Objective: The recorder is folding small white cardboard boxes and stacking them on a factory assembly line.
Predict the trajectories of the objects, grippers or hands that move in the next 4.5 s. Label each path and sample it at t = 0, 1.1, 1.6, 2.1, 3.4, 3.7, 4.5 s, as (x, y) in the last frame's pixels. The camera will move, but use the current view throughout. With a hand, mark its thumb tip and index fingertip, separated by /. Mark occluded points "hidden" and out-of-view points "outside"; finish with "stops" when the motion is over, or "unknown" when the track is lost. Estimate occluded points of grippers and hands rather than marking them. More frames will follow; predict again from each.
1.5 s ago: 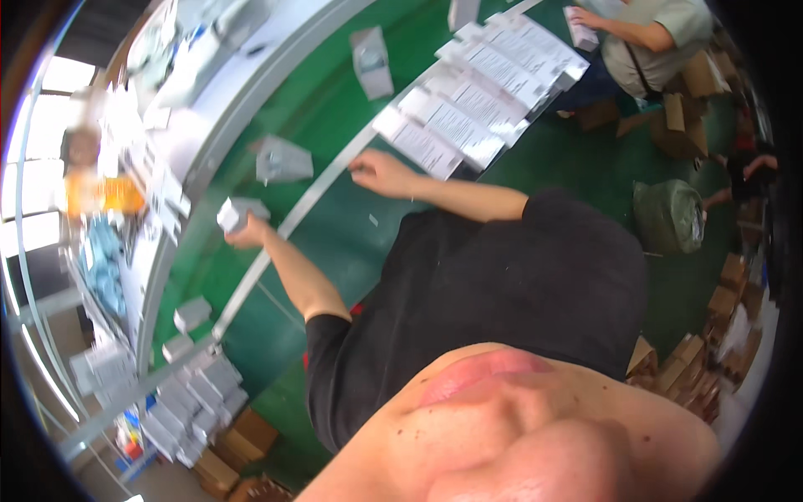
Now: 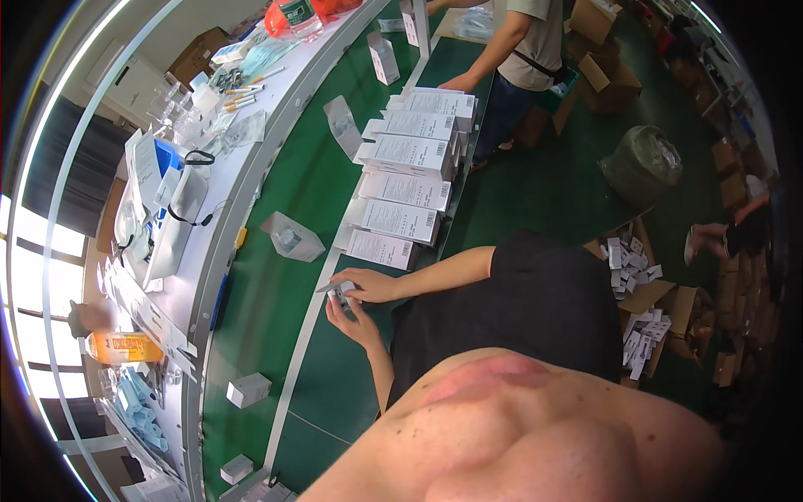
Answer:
small white cardboard box: (340, 296) (335, 292) (338, 311) (345, 295) (344, 292) (357, 292) hidden
left hand: (349, 303)/(333, 298) (350, 300)/(322, 302) (362, 293)/(327, 295) (374, 288)/(334, 289) (377, 285)/(332, 287) (388, 282)/(343, 284) (275, 299)/(251, 313)
right hand: (345, 293)/(335, 282) (345, 321)/(330, 305) (351, 319)/(328, 301) (489, 33)/(455, 45) (466, 133)/(433, 132) (462, 157)/(435, 153) (369, 284)/(359, 282)

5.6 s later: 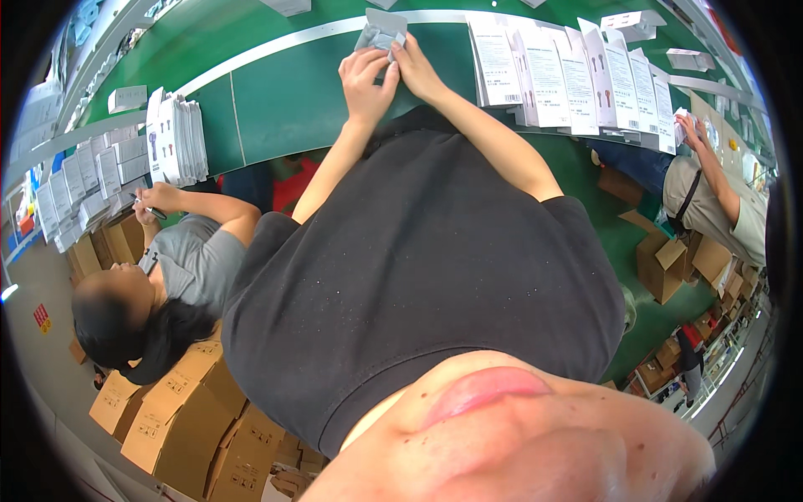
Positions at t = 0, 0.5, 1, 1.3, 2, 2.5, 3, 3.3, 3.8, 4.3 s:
small white cardboard box: (380, 36) (377, 54) (368, 56) (369, 56) (374, 52) (369, 52) (368, 52) (360, 54) (366, 54) (369, 56)
small white cardboard box: outside outside outside outside outside (296, 19) (288, 70) stops
left hand: (392, 66)/(390, 60) (380, 69)/(367, 50) (383, 75)/(365, 47) (383, 74)/(361, 45) (332, 46)/(326, 20) (291, 5)/outside (306, 77)/(280, 76) (309, 75)/(274, 74) (385, 73)/(356, 53) (385, 74)/(357, 54)
right hand: (390, 49)/(389, 32) (385, 50)/(382, 31) (372, 66)/(367, 44) (376, 67)/(366, 47) (373, 73)/(365, 52) (370, 70)/(362, 49) (374, 68)/(369, 54) (364, 65)/(360, 53) (369, 66)/(366, 55) (373, 70)/(369, 59)

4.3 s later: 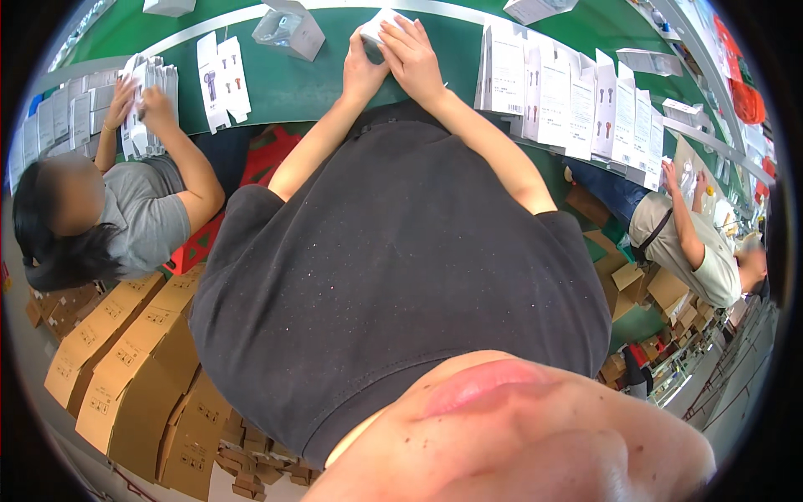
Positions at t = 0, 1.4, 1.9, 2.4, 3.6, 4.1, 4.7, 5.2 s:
small white cardboard box: (380, 33) outside outside stops
small white cardboard box: (290, 30) (290, 30) (290, 30) (290, 30) (290, 30) (290, 30) (321, 30) (416, 39)
small white cardboard box: hidden outside (404, 38) (404, 44) (401, 44) (411, 38) outside outside
left hand: (389, 55)/(365, 28) outside (393, 44)/(393, 29) (402, 66)/(387, 30) (398, 67)/(385, 32) (288, 31)/(255, 24) (347, 37)/(300, 28) (405, 47)/(397, 25)
right hand: (381, 48)/(379, 36) outside (407, 23)/(402, 8) (386, 53)/(380, 31) (382, 58)/(382, 34) (416, 30)/(422, 7) outside (431, 39)/(425, 24)

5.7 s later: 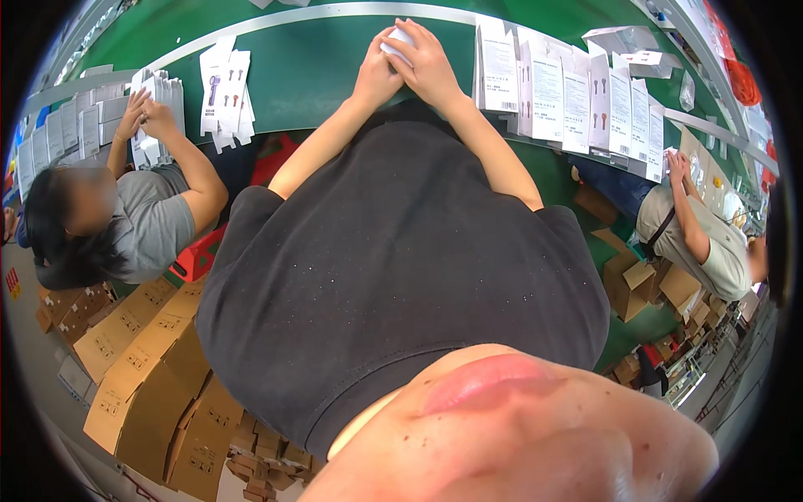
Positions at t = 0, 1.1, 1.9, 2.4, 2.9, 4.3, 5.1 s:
small white cardboard box: (399, 46) (390, 14) outside stops
small white cardboard box: outside outside outside (425, 16) (409, 30) (385, 36) outside
small white cardboard box: (620, 39) (620, 39) (620, 39) (620, 39) (620, 39) (620, 39) outside
left hand: (406, 63)/(403, 36) (398, 33)/outside (393, 34)/(371, 7) (397, 29)/(391, 9) (408, 53)/(404, 33) (403, 58)/(380, 17) outside
right hand: (393, 55)/(390, 32) (394, 43)/(408, 17) outside (413, 37)/(411, 27) (398, 42)/(399, 25) (372, 67)/(378, 26) outside

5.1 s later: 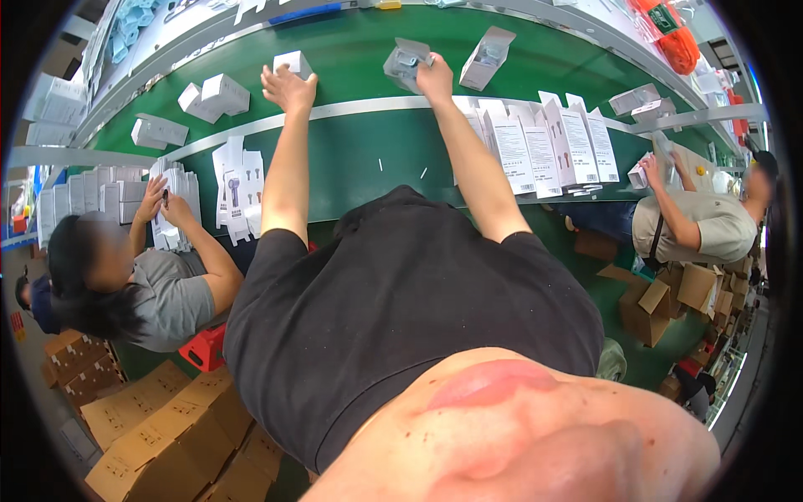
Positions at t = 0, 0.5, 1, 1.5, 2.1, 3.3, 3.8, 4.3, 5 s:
small white cardboard box: (292, 67) (157, 126) stops
small white cardboard box: (408, 65) (387, 136) (385, 145) (375, 152) (375, 155) (281, 64) (200, 99) stops
small white cardboard box: (487, 58) (487, 58) (487, 58) hidden hidden (367, 56) (367, 121) (391, 137) (385, 135)
left hand: (309, 73)/(282, 64) (377, 135)/(364, 118) (407, 160)/(395, 131) (401, 168)/(378, 127) (400, 169)/(378, 130) (285, 78)/(261, 71) (363, 128)/(345, 114) (396, 143)/(396, 127) (392, 158)/(366, 119)
right hand: (421, 66)/(426, 59) (397, 138)/(395, 126) (389, 148)/(388, 130) (383, 154)/(384, 131) (388, 158)/(387, 134) (367, 51)/(396, 47) (377, 135)/(389, 109) (397, 136)/(395, 117) (372, 162)/(374, 133)

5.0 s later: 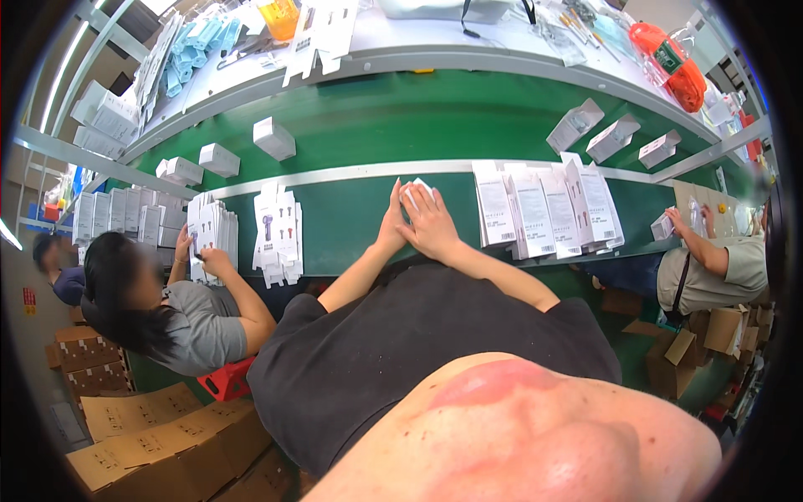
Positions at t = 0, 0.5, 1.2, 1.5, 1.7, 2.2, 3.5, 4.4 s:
small white cardboard box: (415, 196) (380, 129) (319, 123) stops
small white cardboard box: (575, 124) (575, 124) (575, 124) (530, 121) (527, 119) (379, 153) (402, 185) (423, 189)
left hand: (421, 218)/(399, 179) (390, 146)/(358, 124) (381, 218)/(380, 211) (393, 234)/(394, 229) (391, 234)/(391, 229) (400, 172)/(374, 159) (408, 201)/(391, 174) (415, 203)/(400, 175)
right hand: (403, 220)/(405, 193) (431, 217)/(428, 198) (506, 142)/(511, 131) (549, 108)/(560, 115) (528, 110)/(536, 115) (414, 168)/(414, 144) (397, 197)/(394, 176) (424, 213)/(429, 187)

